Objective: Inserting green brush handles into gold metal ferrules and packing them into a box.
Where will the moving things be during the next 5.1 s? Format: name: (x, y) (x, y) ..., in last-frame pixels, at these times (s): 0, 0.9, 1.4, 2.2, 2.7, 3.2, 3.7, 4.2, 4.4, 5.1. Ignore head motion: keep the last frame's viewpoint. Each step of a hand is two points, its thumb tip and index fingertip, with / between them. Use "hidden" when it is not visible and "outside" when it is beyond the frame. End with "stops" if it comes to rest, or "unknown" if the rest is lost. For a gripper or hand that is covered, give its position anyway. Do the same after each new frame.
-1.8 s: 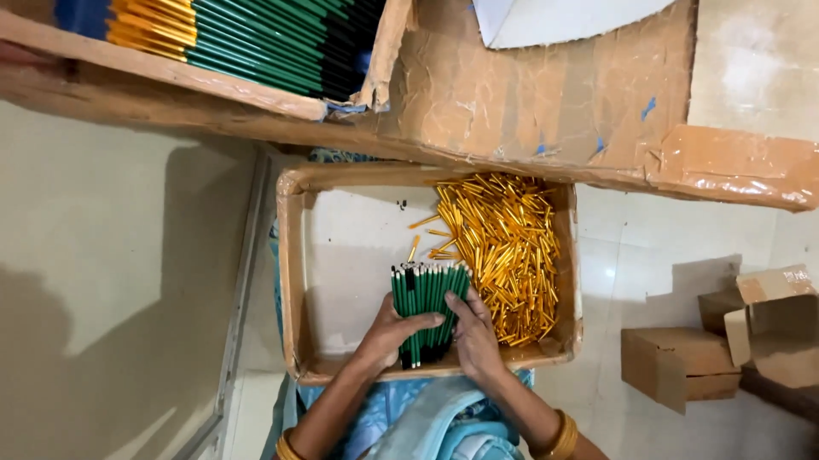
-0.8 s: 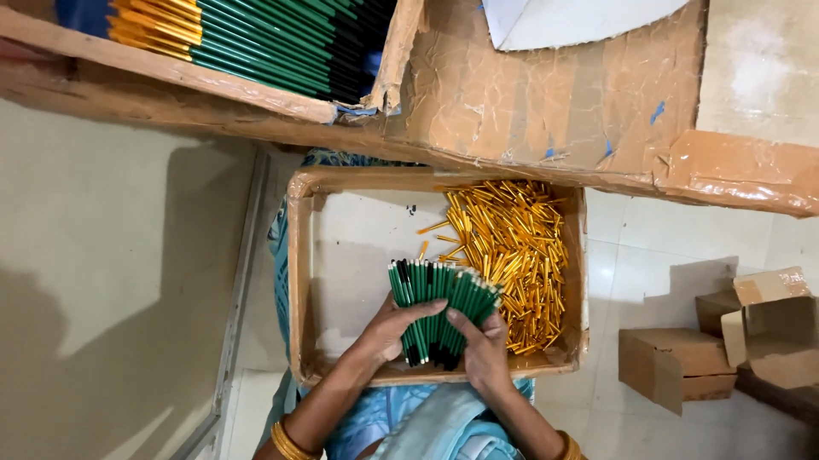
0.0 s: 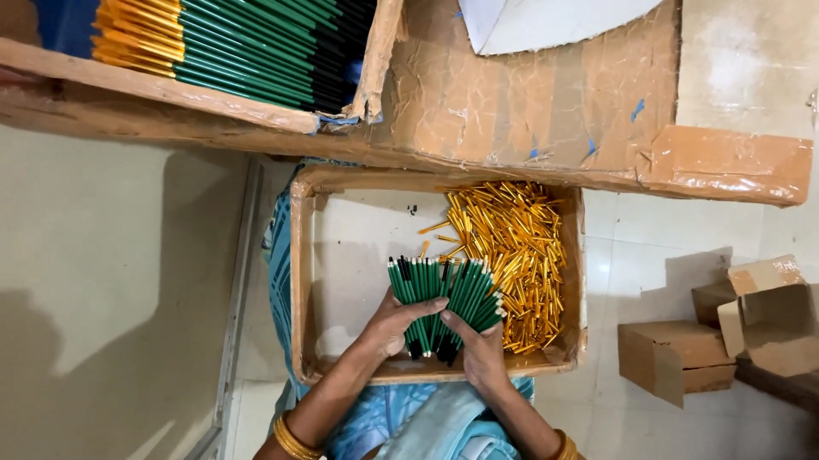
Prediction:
bundle of green brush handles: (442, 304) (437, 300) (440, 302) (433, 305) (426, 322) (433, 304) (431, 307) (433, 306) (438, 311) (443, 314)
left hand: (440, 304)/(441, 281) (434, 293)/(436, 288) (433, 297)/(435, 289) (431, 303)/(431, 284) (426, 297)/(430, 289) (424, 301)/(429, 285) (420, 315)/(430, 292) (419, 322)/(432, 287) (429, 329)/(442, 297) (422, 323)/(437, 294)
right hand: (446, 317)/(453, 297) (446, 315)/(448, 300) (452, 305)/(452, 303) (438, 314)/(438, 301) (447, 349)/(433, 323) (438, 319)/(444, 300) (439, 307)/(438, 298) (441, 322)/(453, 304) (440, 311)/(442, 297) (451, 316)/(449, 299)

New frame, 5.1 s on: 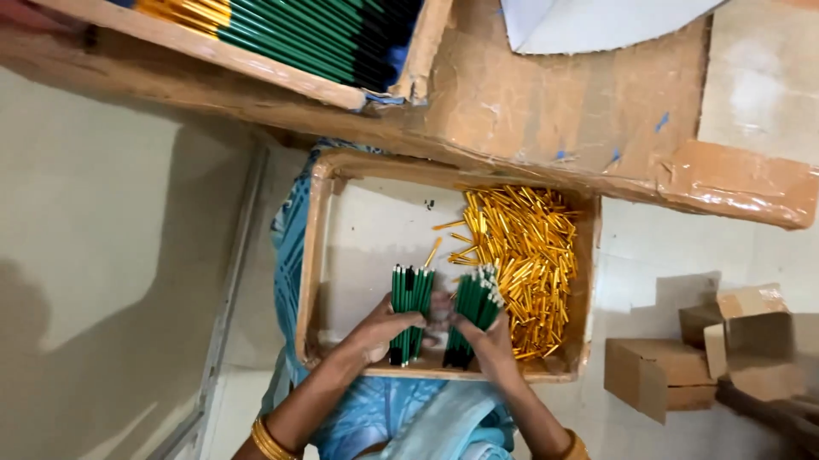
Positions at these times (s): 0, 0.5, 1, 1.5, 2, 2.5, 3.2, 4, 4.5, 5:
bundle of green brush handles: (445, 316) (429, 332) (442, 309) (444, 310) (452, 312) (460, 311) (438, 331) (461, 297) (437, 335) (443, 299)
left hand: (424, 324)/(441, 295) (414, 329)/(434, 297) (431, 327)/(440, 290) (431, 327)/(440, 299) (431, 326)/(448, 299) (433, 320)/(453, 285) (433, 320)/(452, 294) (435, 313)/(444, 283) (421, 327)/(456, 288) (426, 320)/(438, 293)
right hand: (454, 318)/(453, 302) (435, 348)/(439, 320) (435, 317)/(439, 294) (438, 317)/(441, 302) (454, 332)/(460, 302) (452, 309)/(455, 295) (445, 341)/(455, 302) (444, 308)/(443, 286) (448, 330)/(435, 310) (427, 308)/(429, 294)

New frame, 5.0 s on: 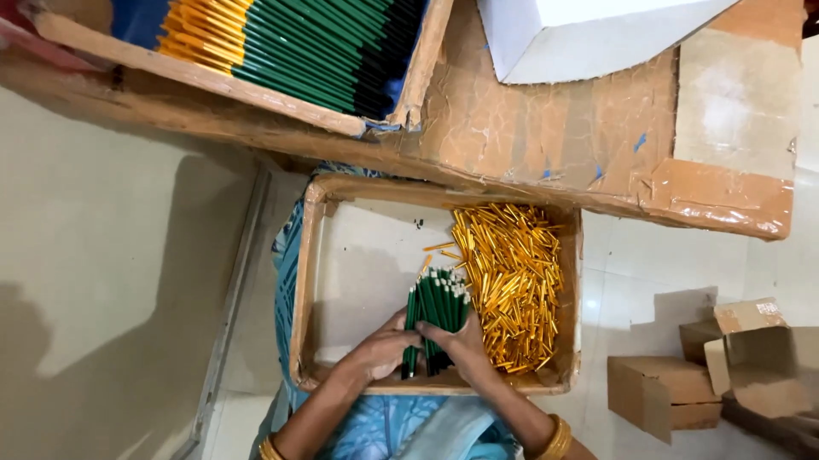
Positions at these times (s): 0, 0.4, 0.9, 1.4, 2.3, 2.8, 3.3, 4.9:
bundle of green brush handles: (438, 319) (458, 316) (426, 328) (424, 340) (611, 446) outside outside outside
left hand: (422, 341)/(434, 315) (420, 336)/(432, 295) (411, 315)/(424, 304) (391, 308)/(425, 308) outside/(412, 451) outside outside outside
right hand: (422, 329)/(424, 314) (439, 328)/(441, 307) (415, 345)/(427, 314) (411, 369)/(425, 318) outside/(521, 428) outside (717, 116)/(746, 63) unknown

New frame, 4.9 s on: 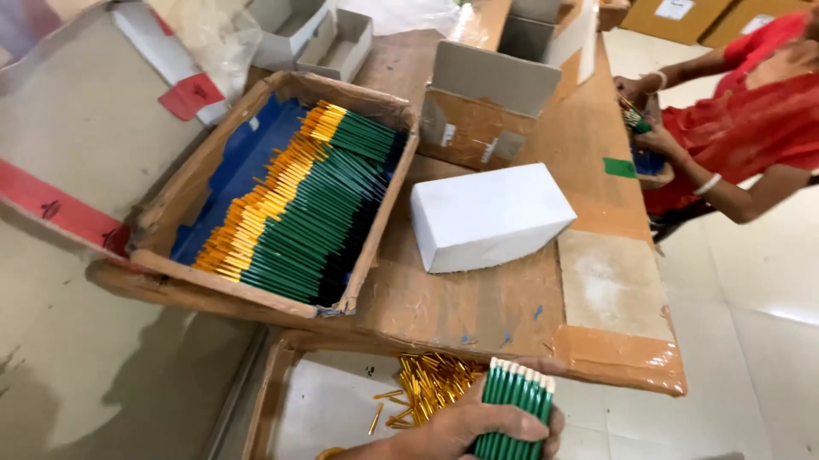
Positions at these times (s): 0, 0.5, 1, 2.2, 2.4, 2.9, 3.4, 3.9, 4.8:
bundle of green brush handles: (514, 411) (591, 311) (579, 312) (530, 187) (528, 189) (526, 189) (549, 186) (647, 253) (659, 278)
white cardboard box cover: (490, 217) (518, 216) (507, 238) (374, 129) (369, 129) (377, 133) (457, 166) (495, 207) (485, 226)
left hand: (531, 421)/(555, 366) (507, 262)/(480, 181) (481, 288)/(458, 218) (361, 240)/(370, 217) (363, 238)/(371, 214) (363, 237)/(373, 217) (386, 234)/(383, 207) (473, 253)/(446, 191) unknown

